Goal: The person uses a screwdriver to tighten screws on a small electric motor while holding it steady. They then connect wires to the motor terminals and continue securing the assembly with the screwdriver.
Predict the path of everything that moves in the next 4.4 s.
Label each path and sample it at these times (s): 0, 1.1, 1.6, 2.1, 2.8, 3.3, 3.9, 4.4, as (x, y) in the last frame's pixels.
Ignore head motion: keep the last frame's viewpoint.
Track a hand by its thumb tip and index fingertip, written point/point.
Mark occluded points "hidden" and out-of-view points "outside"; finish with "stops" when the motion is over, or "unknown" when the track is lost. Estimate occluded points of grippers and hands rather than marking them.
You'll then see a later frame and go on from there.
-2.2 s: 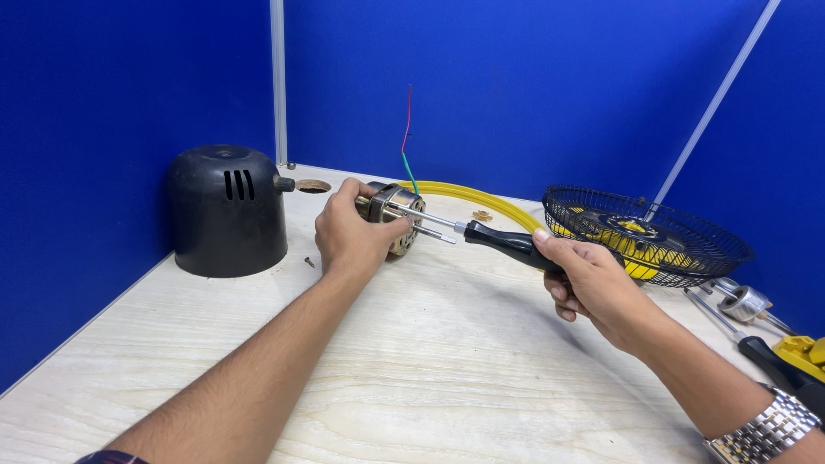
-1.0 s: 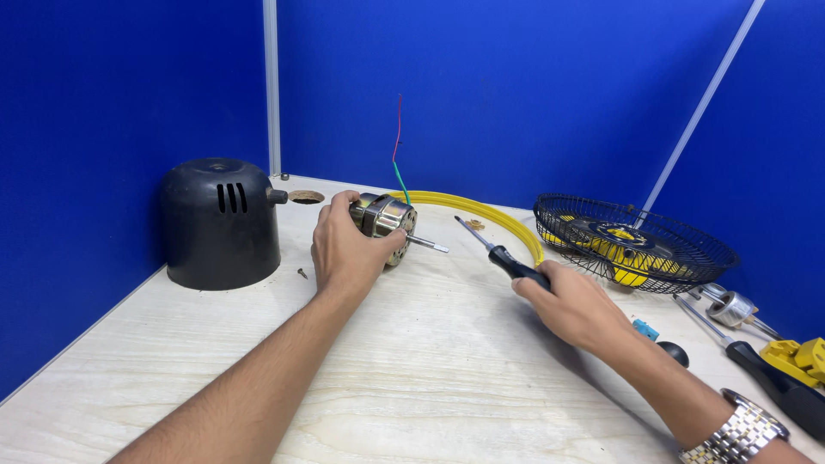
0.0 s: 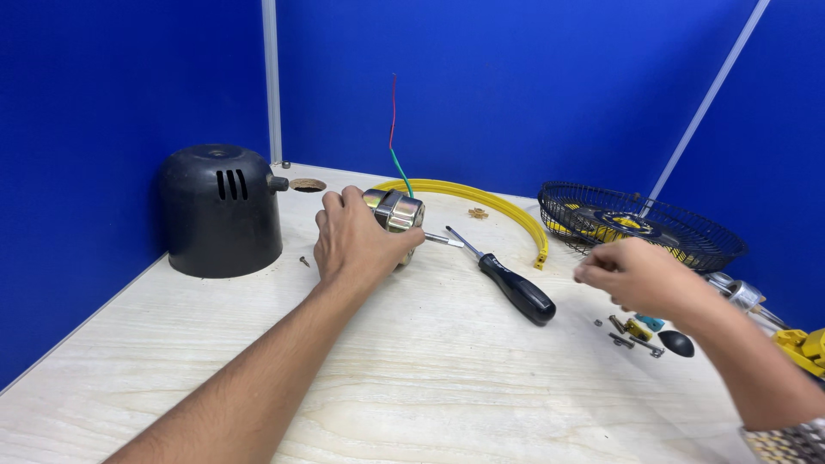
metal electric motor with wires: (394, 217) (390, 219) (394, 220) (405, 226) (411, 239) (414, 228) (408, 235) (409, 250)
long thin metal bolt: (644, 344) (637, 340) (572, 285) (503, 227) (473, 206) (453, 191) (424, 213) (424, 207)
left hand: (420, 245)/(363, 206) (411, 241)/(359, 202) (412, 246)/(362, 209) (430, 265)/(366, 201) (415, 200)/(383, 226) (414, 235)/(378, 206) (412, 213)/(392, 214) (421, 201)/(420, 206)
right hand: (574, 276)/(584, 285) (650, 352)/(661, 360) (665, 338)/(673, 346) (510, 231)/(508, 245) (445, 214)/(442, 235) (456, 200)/(446, 208) (434, 213)/(440, 213) (426, 215)/(422, 220)

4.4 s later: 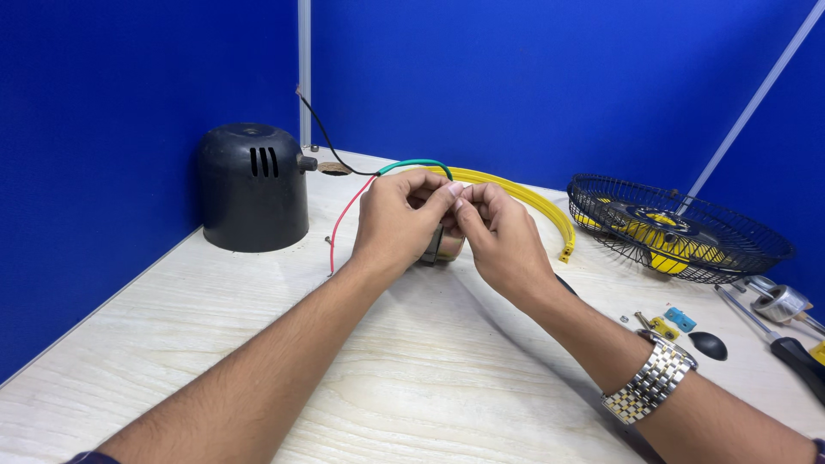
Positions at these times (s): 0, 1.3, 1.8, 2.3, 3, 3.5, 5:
long thin metal bolt: (458, 193) (466, 192) (467, 197) (464, 201) (460, 205) (455, 207) (446, 209)
left hand: (455, 187)/(453, 193) (462, 202)/(452, 207) (460, 200)/(457, 200) (467, 205)/(457, 203) (415, 189)/(423, 183) (425, 201)/(423, 201) (417, 205)/(416, 195)
right hand: (459, 202)/(454, 207) (475, 193)/(461, 203) (477, 199)/(466, 201) (477, 196)/(468, 196) (476, 212)/(475, 204) (466, 212)/(468, 217) (453, 214)/(458, 204)

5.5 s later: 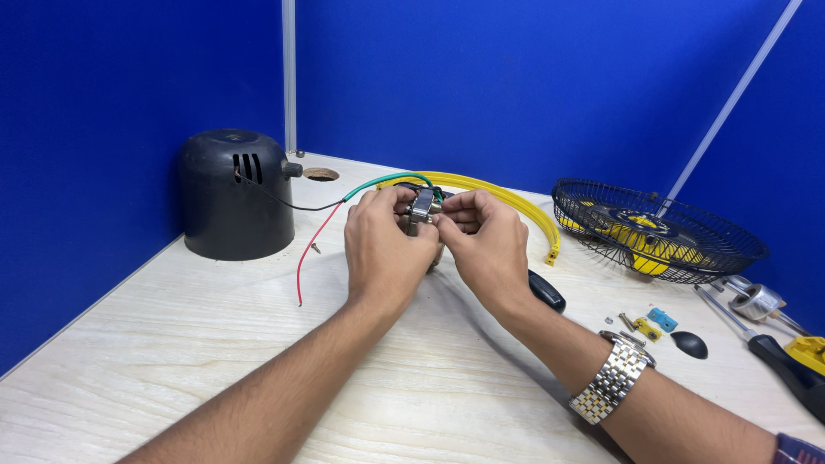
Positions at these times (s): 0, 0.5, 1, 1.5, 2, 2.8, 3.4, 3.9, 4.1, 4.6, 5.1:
black-handled screwdriver: (540, 287) (540, 287) (540, 287) (540, 287) (540, 287) (509, 273) stops
long thin metal bolt: (431, 218) (436, 219) (433, 219) (432, 219) (431, 218) (415, 207) stops
left hand: (426, 224)/(412, 202) (443, 237)/(411, 201) (431, 226)/(404, 195) (428, 220)/(407, 197) (424, 216)/(401, 195) (404, 207)/(397, 187) stops
right hand: (439, 219)/(446, 210) (442, 221)/(449, 210) (442, 220)/(451, 212) (440, 220)/(447, 213) (504, 243)/(520, 226) (519, 297)/(531, 282) (510, 298)/(516, 291) (510, 296)/(515, 289) (510, 296)/(515, 289) (508, 303)/(519, 280) (514, 297)/(525, 281)

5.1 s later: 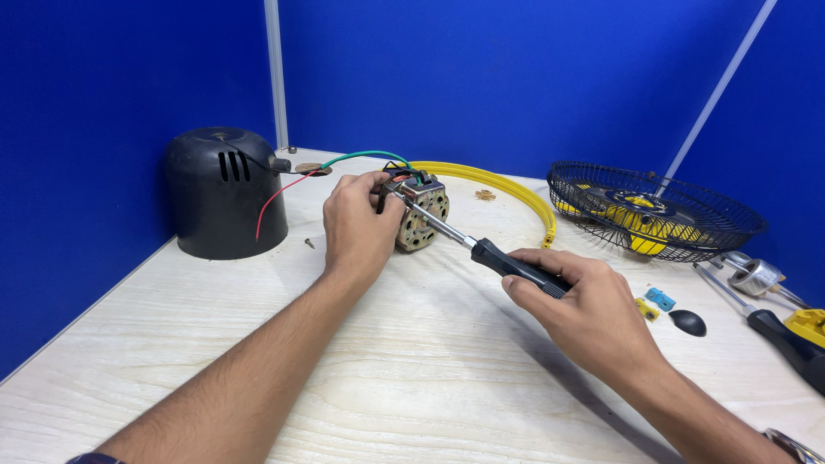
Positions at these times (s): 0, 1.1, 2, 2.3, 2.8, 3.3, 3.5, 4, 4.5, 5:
black-handled screwdriver: (495, 258) (500, 253) (497, 252) (496, 253) (496, 253) (491, 254) (489, 254) (493, 247) (500, 241) (513, 232)
left hand: (393, 199)/(385, 183) (394, 197)/(386, 182) (393, 197)/(385, 183) (393, 198)/(385, 183) (393, 198)/(387, 184) (391, 198)/(385, 183) (392, 196)/(383, 182) (375, 183)/(380, 173) (377, 189)/(379, 180) (379, 191)/(381, 183)
right hand: (504, 281)/(515, 265) (513, 283)/(521, 247) (513, 283)/(521, 253) (511, 283)/(520, 252) (511, 284)/(520, 252) (509, 272)/(531, 258) (507, 295)/(523, 262) (527, 258)/(524, 264) (544, 252)/(534, 262) (573, 231)/(566, 240)

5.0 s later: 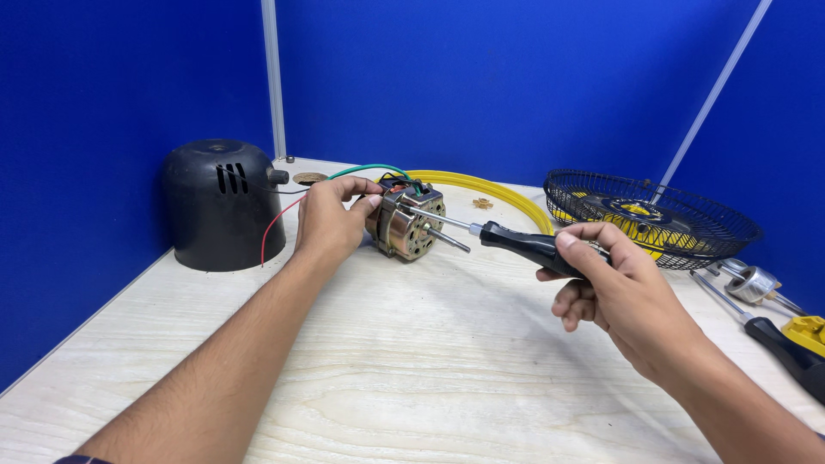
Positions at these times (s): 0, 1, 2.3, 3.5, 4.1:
right hand: (571, 238)/(564, 247) (560, 248)/(549, 286) (563, 246)/(550, 274) (560, 269)/(581, 284) (561, 259)/(570, 303)

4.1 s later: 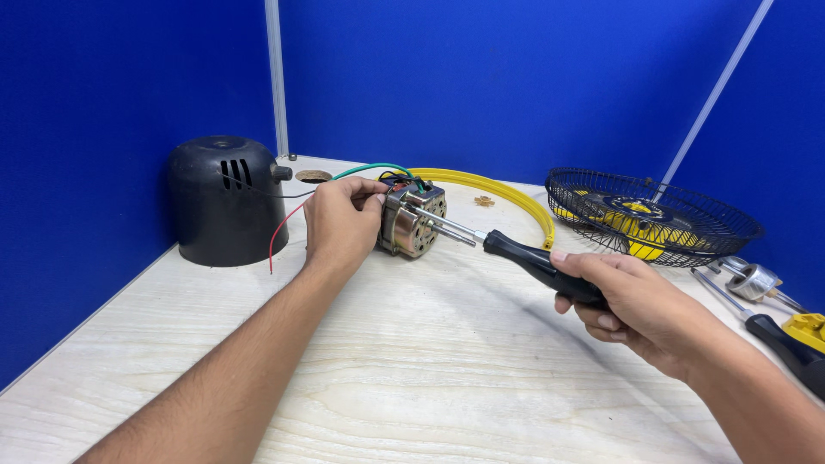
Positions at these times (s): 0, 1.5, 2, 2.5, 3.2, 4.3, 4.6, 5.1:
left hand: (377, 197)/(385, 191) (398, 211)/(386, 193) stops
right hand: (565, 260)/(574, 304) (567, 256)/(560, 263) (555, 265)/(570, 247) (569, 260)/(575, 254) (584, 241)/(583, 281) (578, 246)/(593, 277) (569, 250)/(579, 261) (584, 258)/(603, 276)

